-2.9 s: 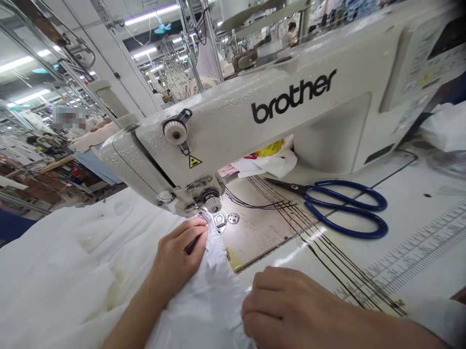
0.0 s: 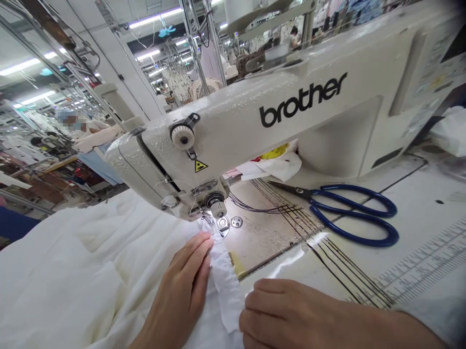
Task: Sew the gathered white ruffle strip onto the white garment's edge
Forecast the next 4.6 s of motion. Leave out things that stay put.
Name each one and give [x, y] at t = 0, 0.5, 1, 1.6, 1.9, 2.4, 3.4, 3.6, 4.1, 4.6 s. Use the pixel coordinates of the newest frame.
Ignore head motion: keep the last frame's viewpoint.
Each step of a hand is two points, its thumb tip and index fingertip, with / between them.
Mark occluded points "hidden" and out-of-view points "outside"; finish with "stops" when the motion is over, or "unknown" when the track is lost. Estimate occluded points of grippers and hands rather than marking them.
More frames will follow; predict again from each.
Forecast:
white garment with ruffled edge: [87, 271] [96, 267] [94, 269] [92, 268] [89, 266] [89, 271] [88, 259] [91, 260] stops
gathered white ruffle strip: [226, 286] [227, 281] [224, 285] [220, 281] [217, 273] [220, 276] [218, 273] [220, 273] [220, 271] [221, 266]
left hand: [206, 261]/[214, 240] [207, 269]/[221, 255] [209, 265]/[220, 252] [208, 241]/[214, 236] [206, 245]/[215, 241] [209, 259]/[219, 250] [207, 254]/[218, 252] [206, 254]/[216, 252] [207, 249]/[219, 242] [205, 248]/[216, 241]
right hand: outside [253, 337]/[248, 328] [249, 328]/[252, 332] [234, 283]/[242, 293] [234, 281]/[237, 289] [236, 283]/[237, 289] [237, 291]/[227, 286] [237, 299]/[235, 300] [237, 288]/[245, 294] [236, 294]/[243, 298]

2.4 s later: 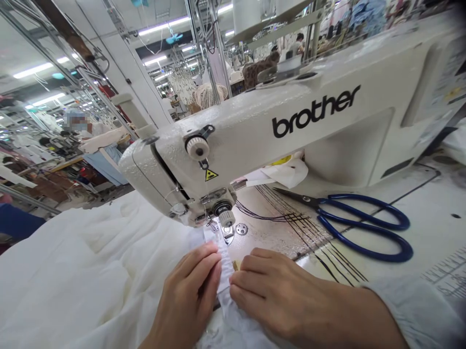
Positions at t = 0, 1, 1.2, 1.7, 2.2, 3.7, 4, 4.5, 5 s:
white garment with ruffled edge: [95, 276] [93, 264] [96, 265] [95, 264] [97, 262] [94, 262] [91, 267] [101, 258] [101, 259]
gathered white ruffle strip: [225, 286] [223, 282] [225, 282] [226, 279] [227, 274] [229, 273] [226, 267] stops
left hand: [214, 267]/[224, 258] [211, 262]/[223, 260] [211, 261]/[221, 260] [212, 256]/[224, 249] [209, 255]/[221, 248] [211, 255]/[225, 251] [206, 249]/[219, 245] [207, 257]/[219, 252] [207, 255]/[217, 251]
right hand: [242, 294]/[242, 300] [243, 303]/[232, 297] [244, 312]/[241, 313] [243, 300]/[251, 306] [242, 306]/[249, 311] [240, 313]/[256, 319] [241, 302]/[250, 310] [240, 315]/[244, 319] [237, 316]/[244, 321]

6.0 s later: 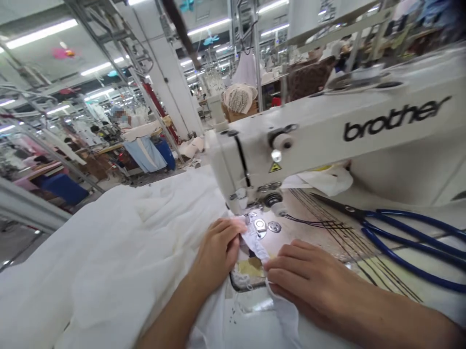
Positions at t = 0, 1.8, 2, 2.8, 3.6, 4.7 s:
white garment with ruffled edge: [124, 257] [80, 304] [103, 297] [94, 339] stops
blue-handled scissors: [393, 233] hidden [372, 229] outside outside hidden
left hand: [235, 234]/[247, 232] [189, 325]/[198, 300] [217, 348]/[219, 319] unknown

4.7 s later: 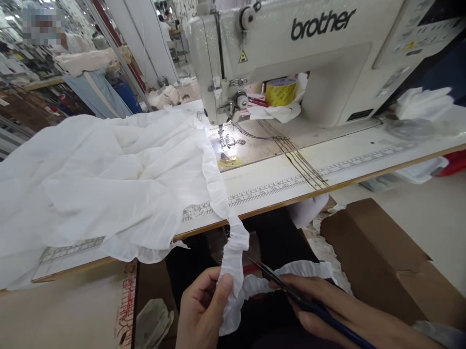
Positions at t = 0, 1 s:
gathered white ruffle strip: [232, 273] [222, 295]
blue-handled scissors: [306, 302] [280, 293]
left hand: [234, 274]/[236, 275] [229, 288]/[233, 293]
right hand: [301, 320]/[275, 282] [255, 313]/[252, 293]

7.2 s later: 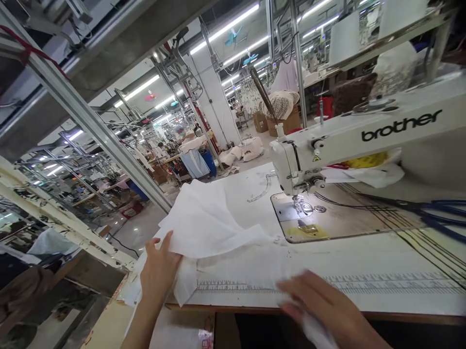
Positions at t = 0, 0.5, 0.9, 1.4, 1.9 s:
gathered white ruffle strip: [317, 330] [250, 254] [221, 188] [230, 172] hidden
plain white fabric panel: [204, 231] [183, 247] [175, 216] [191, 202] [214, 211]
left hand: [178, 249]/[172, 233] [150, 200]/[150, 202] [137, 149]/[138, 148] [177, 205]/[172, 195] [188, 212]/[183, 208]
right hand: [273, 281]/[261, 269] [216, 206]/[223, 210] [198, 155]/[203, 161] [209, 128]/[201, 136] unknown

